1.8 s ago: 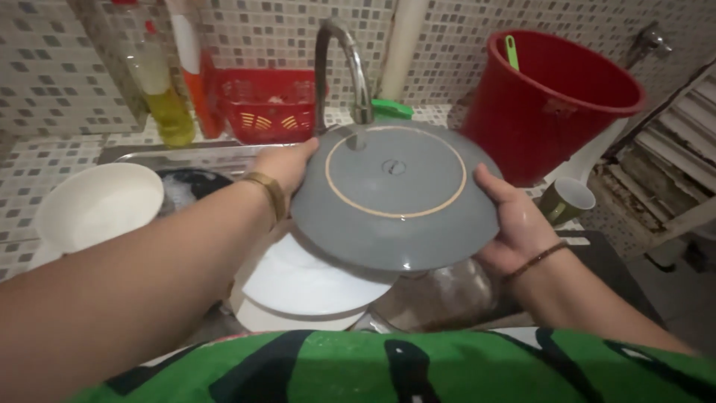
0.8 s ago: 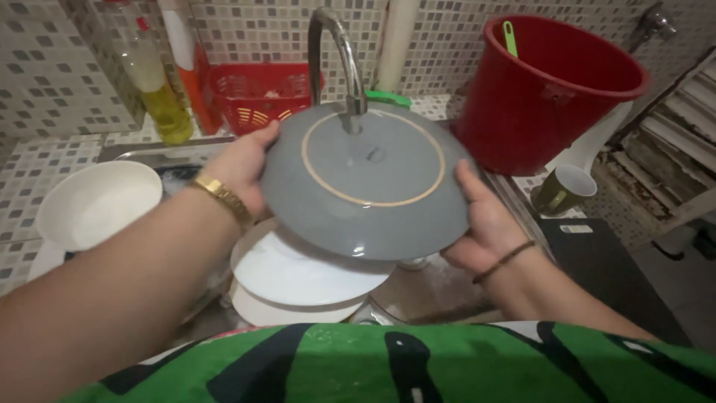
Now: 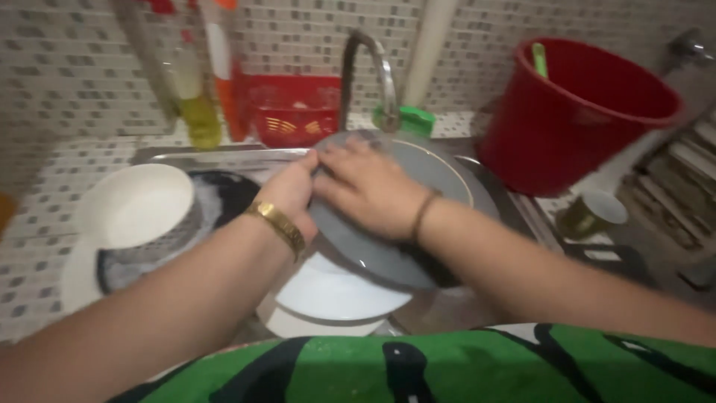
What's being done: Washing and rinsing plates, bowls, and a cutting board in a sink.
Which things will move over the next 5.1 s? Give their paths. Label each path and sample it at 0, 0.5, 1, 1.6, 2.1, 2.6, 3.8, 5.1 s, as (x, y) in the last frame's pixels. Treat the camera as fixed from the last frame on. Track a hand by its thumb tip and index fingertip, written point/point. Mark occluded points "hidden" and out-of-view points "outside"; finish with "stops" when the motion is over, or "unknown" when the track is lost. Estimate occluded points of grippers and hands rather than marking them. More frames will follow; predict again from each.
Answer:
large gray plate: (403, 209) (436, 186) (556, 178) (581, 197) (633, 297) (625, 313) (596, 262) (596, 262)
small white plate: (339, 285) (339, 285) (339, 285) (339, 285) (339, 285) (339, 285) (339, 285) (395, 139)
left hand: (316, 149)/(342, 152) (354, 130)/(361, 132) (411, 124)/(417, 133) (396, 110)/(399, 117) (394, 121)/(402, 127) (360, 127)/(368, 131) (332, 121)/(339, 118) (292, 126)/(303, 127)
right hand: (325, 190)/(322, 157) (526, 240)/(492, 189) (615, 204)/(610, 195) (647, 221)/(643, 214) (706, 335)/(673, 365) (676, 353)/(669, 383) (444, 251)/(447, 273) (442, 152)/(441, 141)

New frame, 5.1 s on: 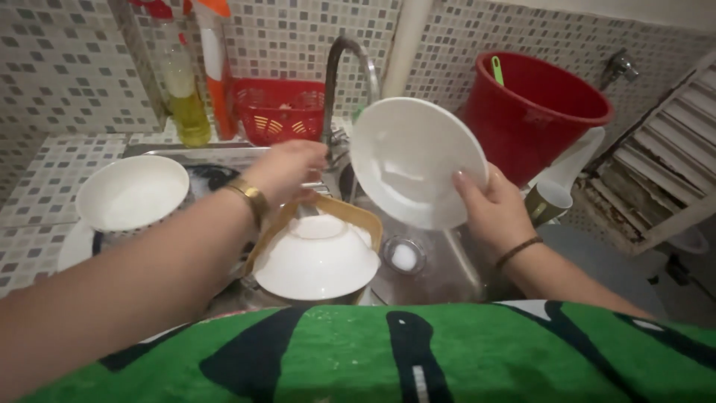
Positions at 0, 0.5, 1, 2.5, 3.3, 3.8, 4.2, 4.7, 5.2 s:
small white plate: (418, 163) (418, 183) (396, 190) (356, 183) (381, 184) (394, 194) (406, 200) (387, 184) (394, 194)
left hand: (319, 149)/(326, 150) (343, 183)/(342, 168) (339, 151)/(357, 173) (298, 153)/(317, 165) (313, 152)/(325, 167) (330, 157)/(341, 167) (351, 155)/(368, 165) (359, 149)/(380, 166) (363, 154)/(357, 143)
right hand: (458, 176)/(456, 167) (460, 192)/(455, 192) (435, 203)/(421, 202) (355, 193)/(357, 154) (332, 182)/(332, 148) (346, 194)/(338, 159) (360, 191)/(360, 151) (416, 211)/(410, 193) (440, 183)/(421, 182)

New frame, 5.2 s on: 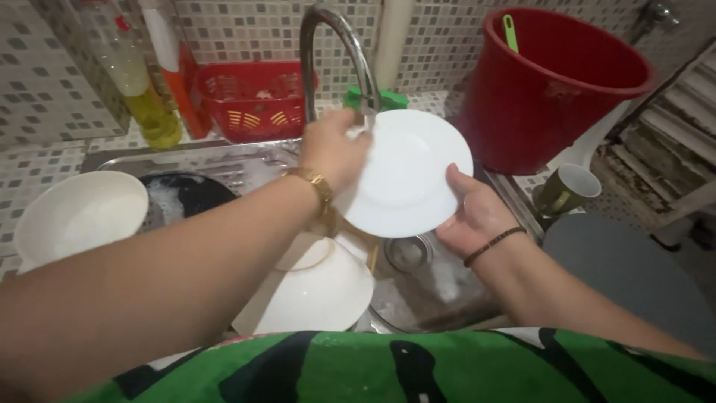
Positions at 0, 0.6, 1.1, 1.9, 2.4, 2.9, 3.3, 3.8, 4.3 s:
small white plate: (403, 174) (390, 201) (377, 195) (375, 160) (414, 159) (422, 170) (390, 176) (374, 165) (365, 164)
left hand: (367, 133)/(360, 120) (342, 129)/(358, 154) (323, 122)/(347, 142) (305, 101)/(316, 128) (351, 127)/(365, 134) (403, 163)/(406, 154) (384, 168)/(390, 137) (370, 194)/(371, 152) (339, 146)/(346, 140)
right hand: (452, 164)/(431, 163) (405, 138)/(402, 137) (379, 135)/(381, 123) (351, 218)/(341, 162) (449, 177)/(445, 161) (455, 178)/(438, 187) (435, 174)/(402, 187) (421, 168)/(390, 175) (406, 169)/(389, 173)

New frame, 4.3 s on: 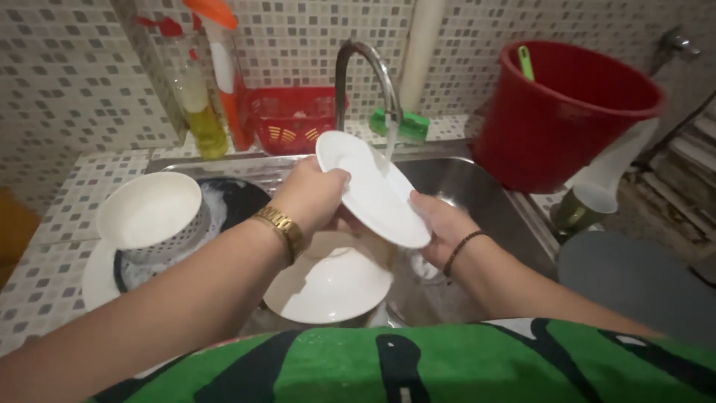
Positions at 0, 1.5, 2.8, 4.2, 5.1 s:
small white plate: (373, 189) (574, 267) (598, 270) (617, 269) (617, 269)
wide plain white bowl: (328, 278) (328, 278) (335, 247) (358, 168) (387, 187)
left hand: (346, 174)/(353, 168) (392, 192)/(384, 188) (355, 262)/(341, 222) (313, 168)/(320, 176) (340, 170)/(358, 174)
right hand: (413, 193)/(397, 197) (623, 279)/(628, 289) (633, 288)/(667, 303) (495, 223)/(486, 211) (356, 157)/(356, 166)

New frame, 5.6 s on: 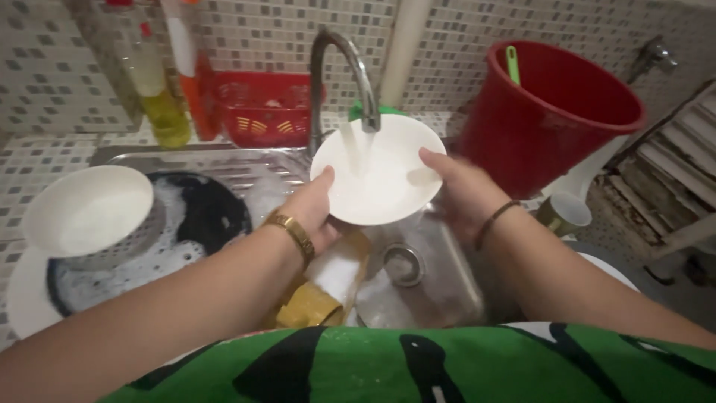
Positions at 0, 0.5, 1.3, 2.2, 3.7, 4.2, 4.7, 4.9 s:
wide plain white bowl: (378, 169) (390, 179) (382, 189) (363, 168) (359, 166) (394, 171) (380, 141) (393, 94)
small white bowl with dotted pattern: (89, 215) (89, 215) (89, 215) (89, 215) (89, 215) (129, 212) (263, 165) (320, 164)
left hand: (328, 170)/(353, 175) (360, 200)/(369, 199) (342, 169)/(361, 189) (318, 156)/(331, 160) (275, 145)/(293, 156) (169, 241)/(175, 229) (274, 201)/(283, 194) (326, 198)/(331, 187)
right hand: (424, 156)/(413, 161) (424, 151)/(416, 157) (429, 175)/(416, 183) (344, 205)/(329, 179) (364, 189)/(343, 196) (390, 202)/(374, 204) (378, 172)/(366, 174) (392, 138)/(394, 123)

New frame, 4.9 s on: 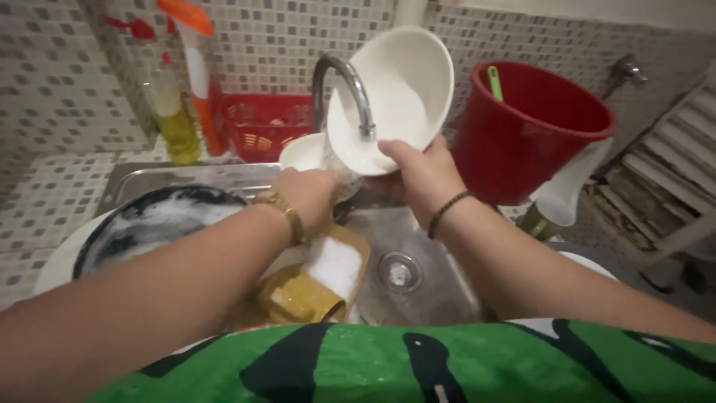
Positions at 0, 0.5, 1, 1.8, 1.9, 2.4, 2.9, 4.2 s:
wide plain white bowl: (390, 102) (471, 105) (470, 167) (451, 193) (453, 196) (461, 221) (443, 216) (386, 190)
small white bowl with dotted pattern: (317, 166) (369, 176) (363, 171) (365, 176) (367, 176) (394, 158) (410, 151) (380, 168)
left hand: (328, 204)/(333, 193) (352, 156)/(360, 162) (347, 158)/(354, 153) (343, 228)/(350, 222) (340, 224)/(347, 220) (369, 184)/(364, 171) (385, 159)/(377, 160) (336, 181)/(346, 186)
right hand: (389, 144)/(393, 130) (455, 150)/(487, 133) (464, 193)/(462, 191) (450, 213)/(444, 217) (454, 216)/(448, 222) (460, 240)/(453, 246) (447, 231)/(440, 242) (419, 179)/(377, 204)

